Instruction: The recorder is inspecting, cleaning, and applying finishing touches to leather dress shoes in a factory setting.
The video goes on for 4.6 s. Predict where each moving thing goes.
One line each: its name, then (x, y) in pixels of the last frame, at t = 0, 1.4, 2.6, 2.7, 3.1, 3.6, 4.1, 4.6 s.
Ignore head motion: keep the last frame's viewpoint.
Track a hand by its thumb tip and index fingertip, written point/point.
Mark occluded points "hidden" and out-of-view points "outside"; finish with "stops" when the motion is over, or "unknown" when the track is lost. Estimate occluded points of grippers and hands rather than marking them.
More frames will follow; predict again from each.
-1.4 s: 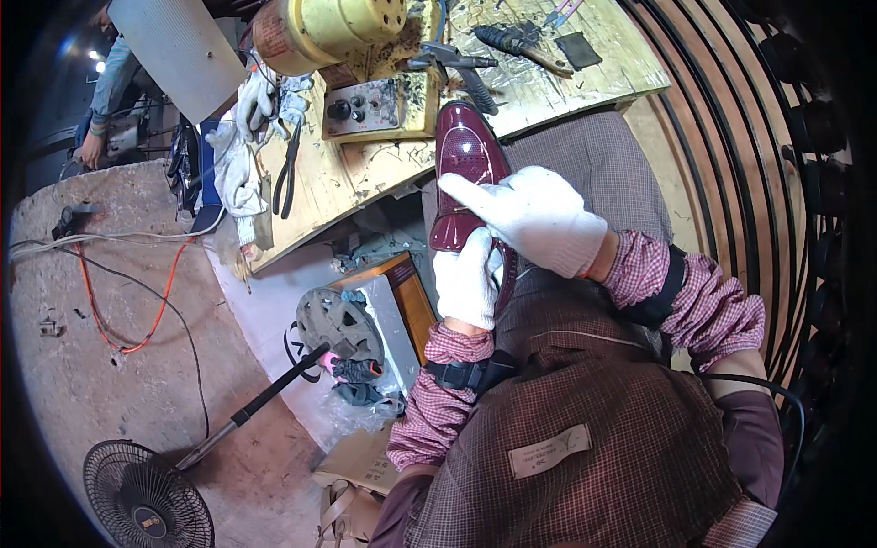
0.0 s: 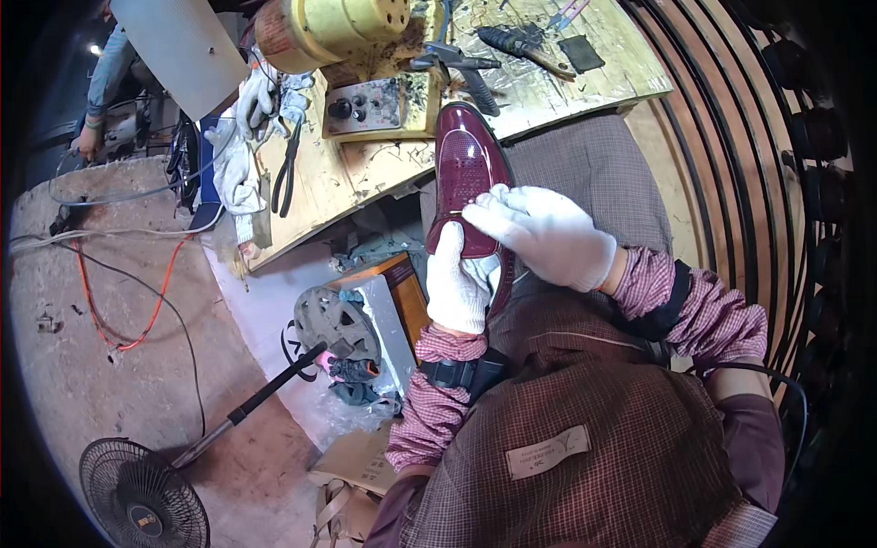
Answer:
left hand: (451, 222)/(472, 197) (494, 250)/(486, 218) (469, 223)/(475, 198) (478, 226)/(480, 205) (499, 238)/(486, 212) (495, 224)/(482, 211) (500, 229)/(484, 207) (494, 232)/(485, 206)
right hand: (506, 234)/(468, 208) (483, 231)/(426, 194) (520, 208)/(504, 150) (517, 215)/(496, 158) (507, 227)/(463, 174) (505, 210)/(448, 175) (501, 205)/(433, 189) (498, 208)/(435, 184)

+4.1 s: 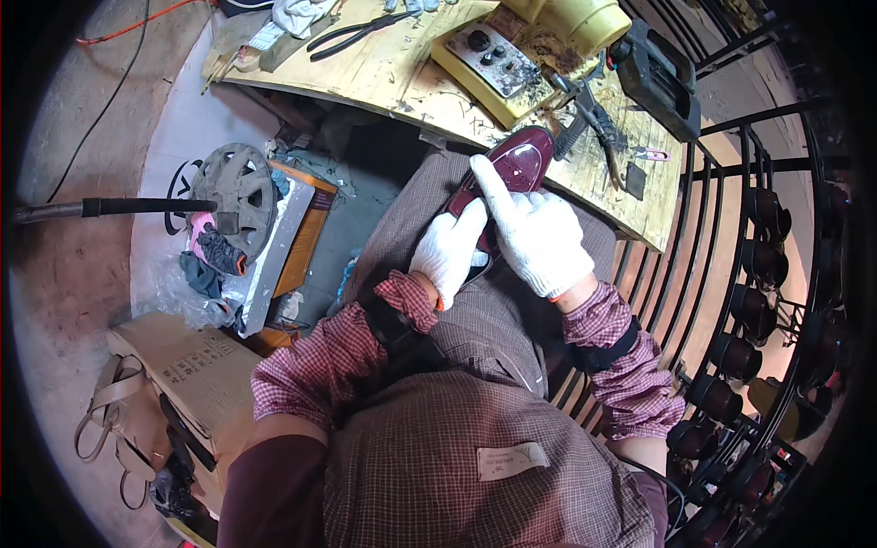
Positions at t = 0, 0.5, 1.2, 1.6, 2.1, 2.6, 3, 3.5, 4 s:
burgundy patent leather loafer: (499, 185) (506, 183) (499, 189) (447, 160) (420, 164) (458, 180) (444, 200) (424, 159) (412, 204)
metal air gun with blue hose: (578, 104) (578, 104) (578, 104) (578, 104) (578, 104) (578, 104) (578, 104) (578, 104) (594, 120)
left hand: (484, 233)/(480, 207) (476, 232)/(482, 208) (458, 195)/(484, 201) (369, 158)/(417, 150) (339, 175)/(378, 161) (401, 199)/(429, 181) (460, 268)/(469, 219) (421, 198)/(419, 175) (450, 268)/(458, 224)
right hand: (508, 217)/(483, 160) (502, 217)/(487, 158) (504, 251)/(511, 207) (588, 160)/(610, 140) (559, 131)/(554, 125) (588, 187)/(590, 159) (572, 233)/(565, 186) (593, 166)/(606, 150) (584, 142)/(578, 130)

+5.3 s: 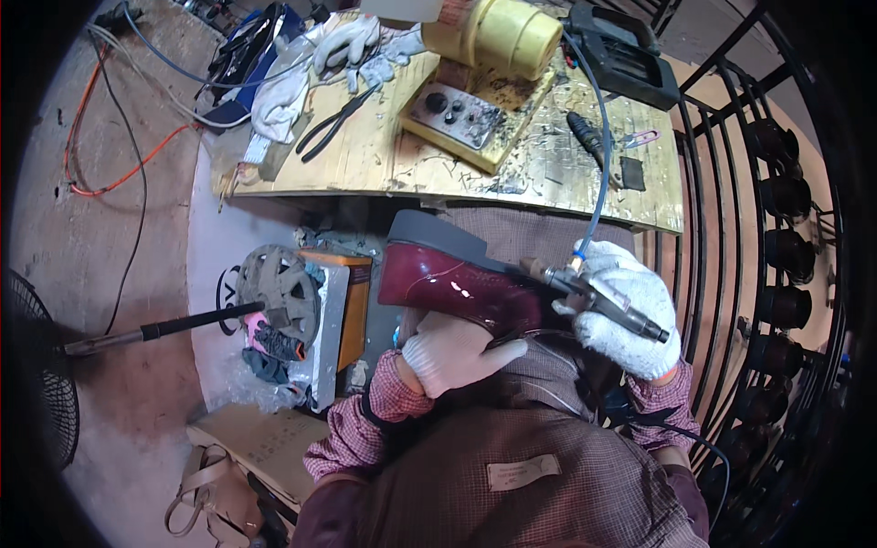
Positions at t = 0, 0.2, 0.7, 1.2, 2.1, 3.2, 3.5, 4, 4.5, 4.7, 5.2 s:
burgundy patent leather loafer: (469, 284) (462, 282) (458, 276) (416, 252) (460, 235) (463, 243) (430, 252) (408, 252) (391, 247) (394, 249) (422, 250)
metal air gun with blue hose: (596, 296) (578, 310) (583, 305) (621, 292) (583, 198) (562, 303) (539, 346) (520, 347) (560, 143) (543, 128) (540, 127)
left hand: (518, 349)/(510, 315) (523, 355)/(514, 319) (512, 344)/(511, 309) (413, 295)/(410, 266) (416, 248)/(442, 225) (448, 250)/(461, 224) (382, 222)/(418, 203) (334, 220)/(371, 192) (317, 227)/(353, 196) (315, 229)/(357, 197) (347, 224)/(392, 195)
right hand: (570, 336)/(572, 307) (551, 345)/(559, 319) (563, 334)/(574, 316) (601, 315)/(612, 298) (562, 220)/(560, 200) (543, 322)/(551, 311) (523, 368)/(526, 361) (509, 351)/(511, 328) (546, 160)/(551, 144) (552, 164)/(555, 143) (602, 169)/(612, 151)

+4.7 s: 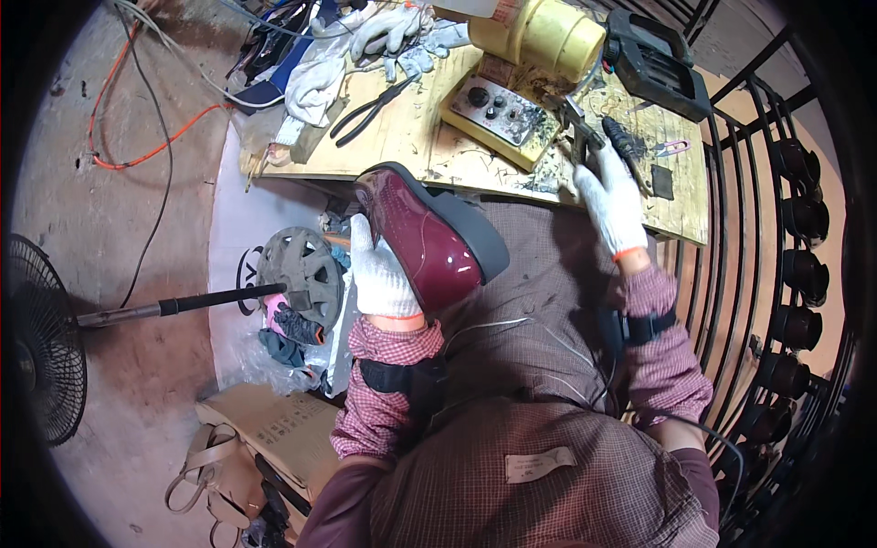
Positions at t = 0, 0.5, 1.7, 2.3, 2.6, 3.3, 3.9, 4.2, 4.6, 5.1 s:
burgundy patent leather loafer: (429, 238) (455, 242) (425, 229) (562, 265) (685, 250) hidden hidden hidden hidden hidden
black tape-wrapped hand tool: (623, 147) (622, 141) (512, 312) (624, 149) stops
burgundy patent leather loafer: hidden hidden hidden hidden hidden hidden (739, 392) (487, 227) (518, 231) (566, 258)
left hand: (349, 214)/(394, 185) (382, 211)/(429, 185) (358, 213)/(391, 183) (463, 234)/(490, 204) (612, 280)/(631, 263) (554, 241)/(560, 233) (536, 269)/(550, 265) (446, 233)/(453, 207) (537, 202)/(533, 154) (552, 229)/(570, 186)
right hand: (587, 166)/(590, 146) (633, 175)/(642, 158) (560, 330)/(555, 283) (576, 323)/(584, 236) (636, 360)/(636, 297) (809, 389)/(817, 360) (698, 427)/(712, 411) (530, 379)/(529, 317) (776, 370)/(809, 349) unknown

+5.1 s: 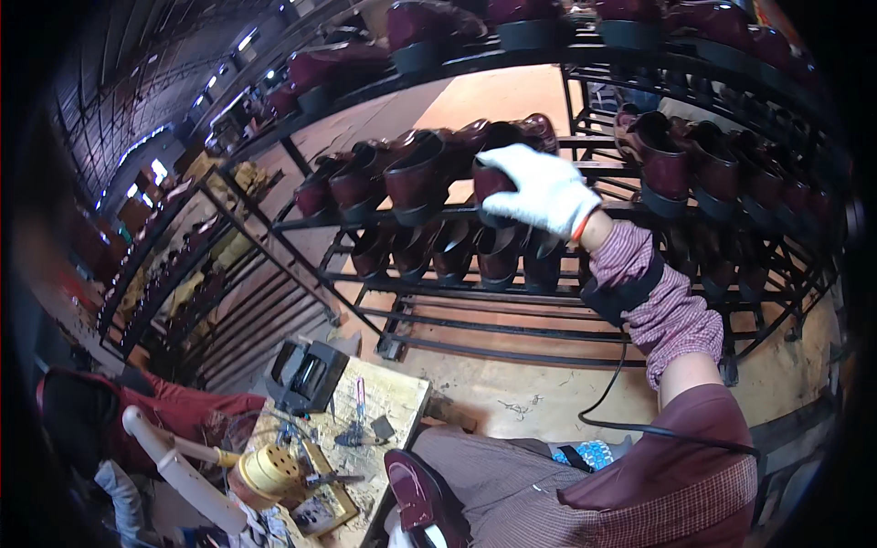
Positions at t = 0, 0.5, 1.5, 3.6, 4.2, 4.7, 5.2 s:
burgundy patent leather loafer: (425, 500) hidden hidden hidden hidden (388, 481) (401, 475)
burgundy patent leather loafer: (659, 162) (403, 505) (402, 517) (418, 500) (421, 515) (420, 515) (434, 503)
left hand: (398, 508)/(372, 488) (365, 536)/(416, 489) (394, 516)/(436, 488) (408, 510)/(431, 480) (422, 523)/(448, 500) (404, 527)/(422, 496) (422, 517)/(452, 491)
right hand: (492, 205)/(491, 159) outside/(470, 546) (407, 476)/(376, 481) (413, 483)/(368, 481) (417, 489)/(381, 479) (433, 503)/(378, 487) (433, 491)/(389, 479)

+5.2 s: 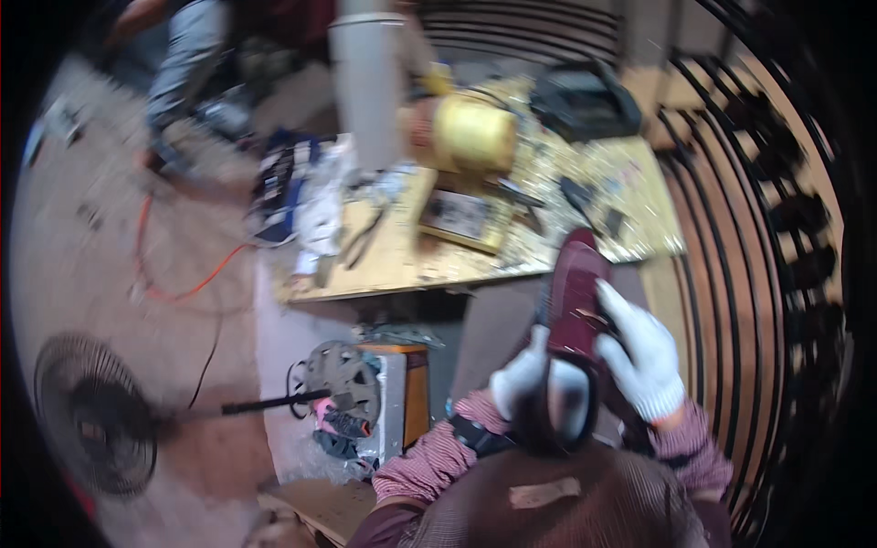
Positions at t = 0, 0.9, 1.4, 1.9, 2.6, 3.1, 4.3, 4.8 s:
burgundy patent leather loafer: (615, 297) (625, 305) (547, 319) hidden hidden hidden hidden hidden
burgundy patent leather loafer: (571, 336) (562, 357) (573, 344) (564, 336) stops
left hand: (539, 328)/(578, 337) (529, 403)/(555, 396) (548, 340)/(581, 330) (565, 350)/(576, 339) (561, 339)/(564, 322) (574, 327)/(572, 339) (554, 370)/(572, 348) (580, 346)/(585, 336)
right hand: (606, 340)/(603, 287) (662, 267)/(635, 254) (619, 284)/(618, 257) (602, 354)/(585, 321) (583, 351)/(575, 296) (586, 339)/(556, 283) (588, 350)/(575, 298) (593, 347)/(573, 304)

